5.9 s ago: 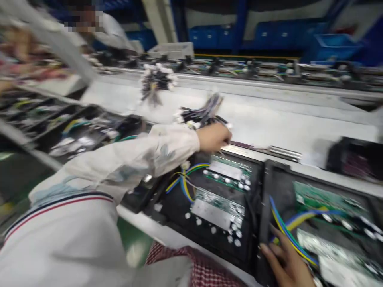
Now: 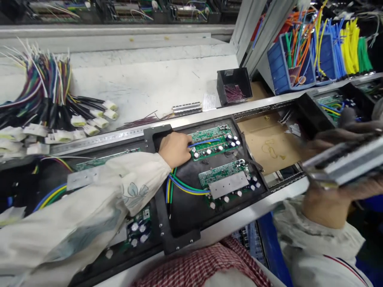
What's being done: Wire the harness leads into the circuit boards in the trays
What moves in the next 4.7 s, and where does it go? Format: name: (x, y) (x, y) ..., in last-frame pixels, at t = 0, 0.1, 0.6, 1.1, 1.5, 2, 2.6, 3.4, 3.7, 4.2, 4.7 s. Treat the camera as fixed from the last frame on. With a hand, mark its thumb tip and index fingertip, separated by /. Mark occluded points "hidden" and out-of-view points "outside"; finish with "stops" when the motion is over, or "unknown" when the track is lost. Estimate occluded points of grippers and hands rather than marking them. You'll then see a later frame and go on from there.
aluminium heatsink bar with transistors: (347, 159) (294, 133) (207, 130) (207, 138) (206, 138) (206, 138) (210, 138) stops
blue, yellow and green wire leads: (174, 169) (174, 169) (173, 174) (174, 189) (174, 194) (173, 193) (170, 186) stops
left hand: (187, 149)/(191, 145) (187, 149)/(190, 145) (186, 150)/(187, 152) (184, 150)/(191, 145) (186, 151)/(192, 143) (185, 150)/(191, 143) (186, 149)/(199, 140) stops
right hand: (370, 147)/(340, 136) (319, 116)/(299, 113) (206, 136)/(196, 127) (207, 145)/(198, 136) (206, 145)/(199, 136) (206, 145)/(200, 136) (230, 138)/(220, 126) (221, 140)/(212, 134) stops

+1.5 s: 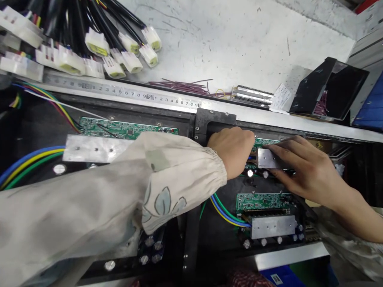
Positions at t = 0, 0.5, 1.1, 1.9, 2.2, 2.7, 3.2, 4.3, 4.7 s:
aluminium heatsink bar with transistors: (278, 159) (276, 158) (277, 158) (273, 160) (272, 159) stops
blue, yellow and green wire leads: (204, 206) (203, 205) (207, 199) (211, 202) (210, 202) (210, 201) (210, 201) (214, 203) (215, 203)
left hand: (236, 158)/(244, 149) (235, 156)/(245, 150) (239, 157)/(255, 151) (242, 158)/(256, 154) (241, 158)/(255, 154) (241, 158)/(255, 153) (238, 160)/(254, 153) (244, 157)/(255, 155) (247, 157)/(258, 155)
right hand: (271, 167)/(267, 150) (271, 166)/(266, 150) (308, 172)/(302, 150) (290, 168)/(278, 151) (289, 166)/(276, 148) (289, 166)/(277, 147) (288, 166)/(277, 149) (293, 151)/(282, 153) (295, 152)/(283, 154)

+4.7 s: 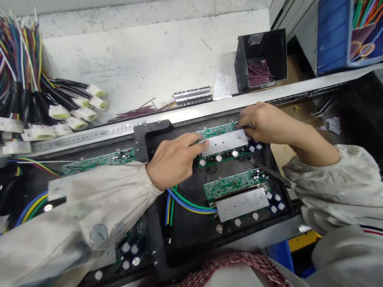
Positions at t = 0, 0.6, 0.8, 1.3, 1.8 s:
right hand: (247, 128)/(241, 134) (239, 143)/(226, 133) stops

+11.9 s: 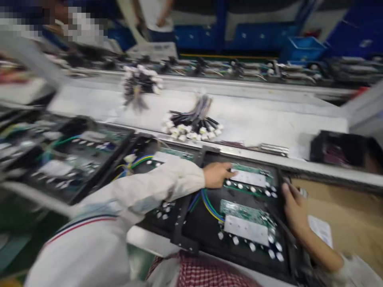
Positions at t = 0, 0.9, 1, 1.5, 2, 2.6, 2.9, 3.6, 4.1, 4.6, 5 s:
aluminium heatsink bar with transistors: (248, 178) (243, 176) (243, 176) (243, 176) (243, 176) (243, 177) (251, 172) (259, 233) (259, 233) (259, 234) (256, 250)
black tray with two circuit boards: (236, 209) (229, 205) stops
blue, yellow and green wire leads: (196, 199) (195, 194) (194, 195) (194, 195) (194, 195) (193, 195) (193, 196) (203, 188) (203, 189) (202, 189) (232, 188)
left hand: (225, 179)/(238, 176) (220, 174)/(219, 176) (219, 174)/(219, 176) (219, 175)/(220, 176) (219, 176)/(220, 176) (219, 175)/(221, 176) (219, 175)/(220, 176) (222, 176)/(222, 175) (223, 178)/(222, 176) (222, 179)/(222, 177) (245, 208)/(245, 207)
right hand: (279, 184)/(276, 178) (244, 181)/(239, 173) (243, 181)/(240, 173) (243, 182)/(239, 172) (242, 183)/(241, 173) (242, 183)/(241, 173) (248, 177)/(245, 166) (264, 261)/(247, 253) (265, 261)/(248, 253) (266, 267)/(249, 256) (264, 266)/(247, 268)

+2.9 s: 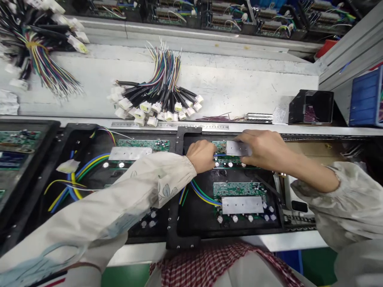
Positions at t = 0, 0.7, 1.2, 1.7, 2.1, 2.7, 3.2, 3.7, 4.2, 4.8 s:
aluminium heatsink bar with transistors: (245, 148) (282, 225) (281, 224) (283, 227) (295, 258) (281, 270) (266, 268) (267, 252) (263, 232) (260, 217)
blue, yellow and green wire leads: (185, 190) (194, 179) (194, 179) (194, 179) (248, 186) stops
left hand: (209, 159)/(210, 159) (213, 160)/(213, 158) (214, 161)/(213, 159) (213, 162)/(213, 160) (280, 216)/(280, 214) (282, 233)/(291, 239) (260, 219)/(270, 232) (269, 229)/(264, 230) (273, 231)/(267, 230) (263, 215)/(258, 213)
right hand: (243, 155)/(237, 143) (294, 255)/(274, 251) (294, 253)/(274, 251) (299, 262)/(276, 255) (296, 261)/(280, 273) (286, 282)/outside outside (266, 265)/(247, 270) (259, 254)/(239, 251) (261, 249)/(238, 235)

